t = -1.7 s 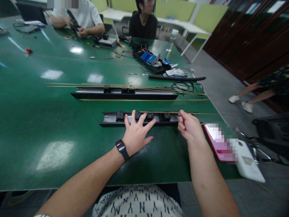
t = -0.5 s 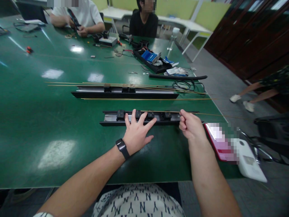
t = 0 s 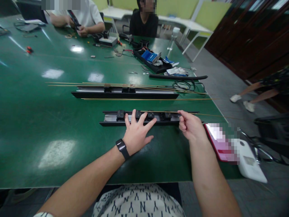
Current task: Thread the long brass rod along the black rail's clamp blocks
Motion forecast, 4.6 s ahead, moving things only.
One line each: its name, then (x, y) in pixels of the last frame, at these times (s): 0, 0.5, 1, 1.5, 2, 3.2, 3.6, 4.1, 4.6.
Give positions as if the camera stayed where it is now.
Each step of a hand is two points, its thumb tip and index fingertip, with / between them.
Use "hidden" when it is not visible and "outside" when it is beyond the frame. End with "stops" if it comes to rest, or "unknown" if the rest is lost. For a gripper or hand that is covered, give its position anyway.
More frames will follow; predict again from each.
right hand: (180, 111)/(179, 112) (180, 111)/(181, 113) (181, 109)/(181, 113) (183, 107)/(184, 113) (185, 107)/(184, 113) (184, 108)/(183, 113) (183, 107)/(183, 114) (182, 109)/(183, 114) (181, 111)/(182, 112)

